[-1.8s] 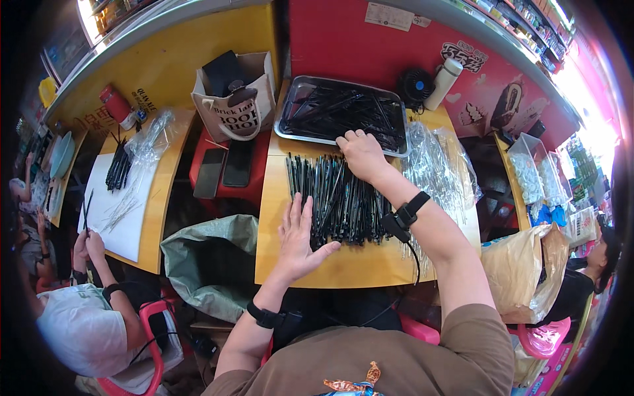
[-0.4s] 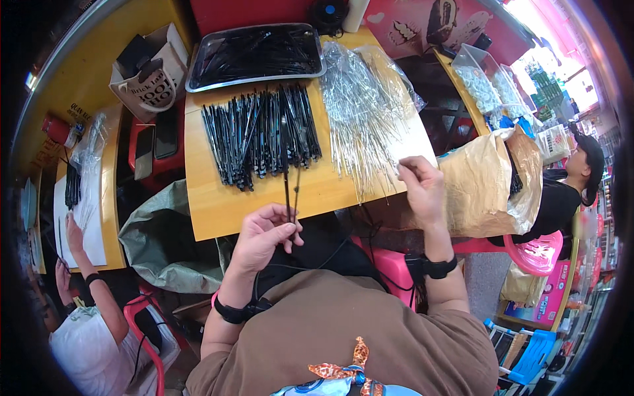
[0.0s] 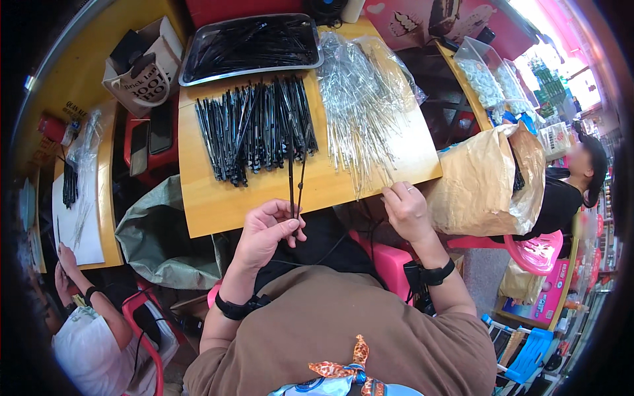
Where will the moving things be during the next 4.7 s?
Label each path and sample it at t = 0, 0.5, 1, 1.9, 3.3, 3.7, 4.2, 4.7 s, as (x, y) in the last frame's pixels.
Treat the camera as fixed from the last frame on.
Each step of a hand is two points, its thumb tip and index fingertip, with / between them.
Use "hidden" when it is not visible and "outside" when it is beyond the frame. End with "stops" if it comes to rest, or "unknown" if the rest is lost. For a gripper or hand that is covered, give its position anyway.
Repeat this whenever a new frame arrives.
black hinged umbrella rib: (296, 188) (294, 184) (283, 187) hidden (299, 191) (402, 256) (405, 211) (413, 234)
thin silver wire: hidden hidden hidden hidden (408, 125) (405, 131) (405, 135) (406, 140)
right hand: (389, 201)/(387, 191) (394, 203)/(388, 191) (366, 204)/(362, 192) (335, 192)/(332, 179) (403, 125)/(406, 117) (403, 127)/(404, 121) (403, 133)/(406, 125) (405, 139)/(409, 131)

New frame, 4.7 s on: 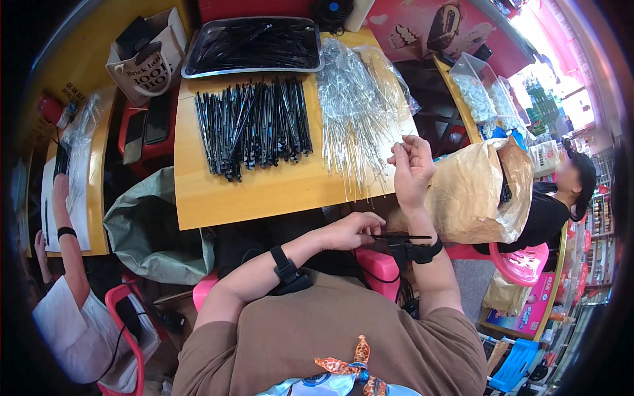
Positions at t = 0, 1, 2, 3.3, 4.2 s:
black hinged umbrella rib: (401, 240) (325, 167) (283, 176) (290, 189) (286, 185)
thin silver wire: (399, 148) (389, 164) (297, 174) (298, 186) (294, 190)
left hand: (370, 241)/(374, 236) (319, 219)/(322, 210) (282, 224)/(284, 191) (272, 229)/(275, 218) (271, 211)/(270, 208)
right hand: (398, 146)/(403, 139) (387, 163)/(390, 161) (295, 167)/(295, 166) (316, 155)/(307, 166) (281, 194)/(284, 182)

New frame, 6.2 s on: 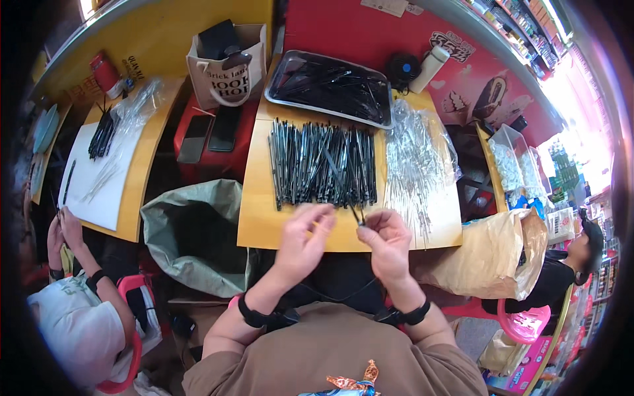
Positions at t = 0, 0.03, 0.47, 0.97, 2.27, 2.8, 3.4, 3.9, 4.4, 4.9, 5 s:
black hinged umbrella rib: (348, 193) (347, 199) (316, 204) hidden (353, 219) (354, 219) (358, 222) (358, 234) stops
thin silver wire: hidden hidden hidden (405, 236) (400, 215) (361, 223) (360, 226) (367, 230) (363, 236) stops
left hand: (329, 221)/(331, 212) (336, 225)/(338, 217) (322, 234)/(327, 231) unknown
right hand: (359, 229)/(370, 216) (357, 232)/(367, 221) (382, 253)/(387, 244) (399, 262)/(397, 249) (401, 212)/(400, 210) (361, 222)/(359, 221) (356, 221)/(355, 220) (394, 211)/(383, 215) (390, 212)/(380, 217) (388, 223)/(377, 227) (386, 223)/(375, 229)

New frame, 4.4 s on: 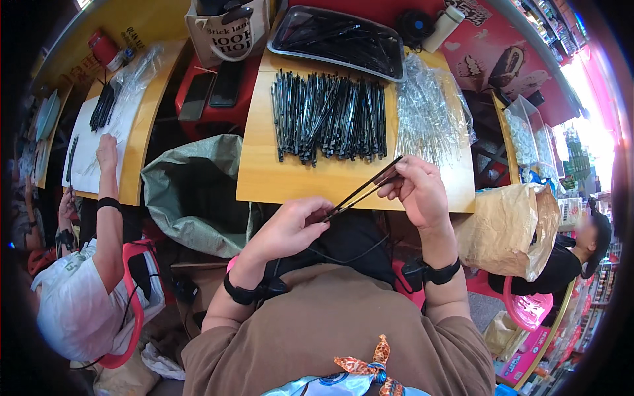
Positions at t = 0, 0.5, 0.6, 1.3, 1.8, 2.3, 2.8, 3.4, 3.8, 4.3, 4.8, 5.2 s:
black hinged umbrella rib: (363, 192) (364, 190) (365, 189) (302, 146) (269, 125) stops
black hinged umbrella rib: hidden hidden hidden hidden hidden hidden hidden (364, 80) (353, 168) (319, 169) (343, 177) (342, 179)
thin silver wire: hidden hidden hidden hidden hidden hidden hidden hidden hidden hidden (434, 194) (450, 158)
left hand: (323, 227)/(330, 213) (338, 212)/(337, 207) (336, 212)/(335, 206) (306, 195)/(304, 184) (263, 137)/(262, 120) (264, 142)/(256, 126) (268, 144)/(260, 128) (261, 141)/(255, 126) (357, 199)/(362, 197) (331, 208)/(334, 202) (345, 216)/(349, 208) (341, 217)/(346, 208)
right hand: (401, 166)/(389, 171) (397, 178)/(385, 182) (396, 178)/(383, 183) (335, 202)/(340, 177) (404, 182)/(407, 174) (374, 77)/(374, 71) (337, 67)/(340, 65) (388, 108)/(387, 104) (358, 206)/(363, 200) (431, 217)/(437, 207) (427, 218)/(428, 210) (450, 158)/(450, 155)

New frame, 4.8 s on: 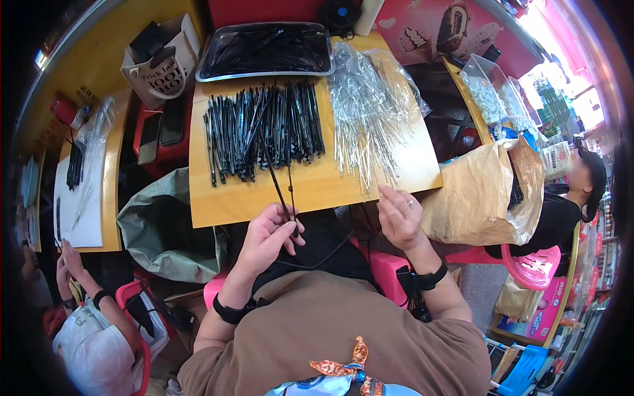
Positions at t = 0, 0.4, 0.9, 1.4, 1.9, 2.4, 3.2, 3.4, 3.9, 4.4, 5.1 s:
black hinged umbrella rib: (282, 185) (283, 187) (299, 186) (299, 187) (300, 182) (300, 179) (302, 180) (303, 180) (305, 185) (311, 196) (306, 194)
thin silver wire: (383, 179) (392, 137) (404, 161) (376, 147) (384, 154) (309, 186) (310, 179) (310, 179) (312, 183) (317, 197) (316, 199)
left hand: (292, 223)/(297, 213) (290, 224)/(294, 214) (299, 229)/(303, 206) (297, 231)/(300, 205) (297, 229)/(300, 201) (298, 229)/(296, 191) (297, 229)/(300, 193) (298, 231)/(301, 195) (294, 232)/(296, 197) (288, 238)/(290, 224) (294, 220)/(284, 218)
right hand: (383, 206)/(381, 197) (393, 138)/(392, 134) (400, 162)/(402, 157) (380, 156)/(378, 145) (386, 152)/(382, 148) (312, 180)/(307, 175) (309, 181)/(304, 176) (309, 181)/(305, 176) (315, 169)/(313, 165) (339, 162)/(331, 174) (301, 211)/(302, 198)

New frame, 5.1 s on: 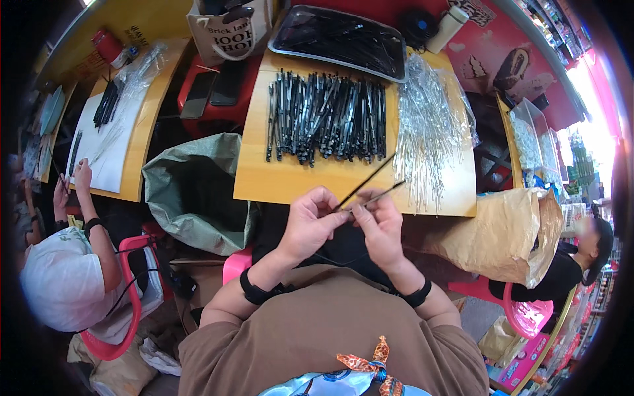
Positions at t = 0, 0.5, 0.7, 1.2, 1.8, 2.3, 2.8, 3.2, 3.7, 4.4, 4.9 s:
black hinged umbrella rib: (365, 192) (273, 145) (263, 115) (265, 126) stops
black hinged umbrella rib: hidden hidden hidden hidden (382, 57) (361, 161) (354, 167) (350, 177) (359, 179) (364, 178) (366, 180)
thin silver wire: hidden hidden hidden hidden hidden hidden hidden (421, 174) (449, 171) (375, 181) (377, 172)
left hand: (346, 213)/(338, 210) (279, 166)/(281, 145) (257, 144)/(256, 128) (267, 145)/(261, 126) (269, 144)/(262, 126) (362, 199)/(364, 192) (356, 206)/(356, 203) (343, 213)/(349, 199) (346, 221)/(354, 203) (347, 223)/(354, 191) (346, 225)/(355, 193)
right hand: (356, 207)/(360, 194) (334, 198)/(340, 177) (335, 196)/(338, 177) (388, 68)/(388, 63) (403, 75)/(406, 75) (385, 199)/(384, 194) (407, 208)/(407, 198) (411, 192)/(412, 182) (445, 174)/(449, 171) (380, 175)/(377, 172) (375, 173)/(373, 168)

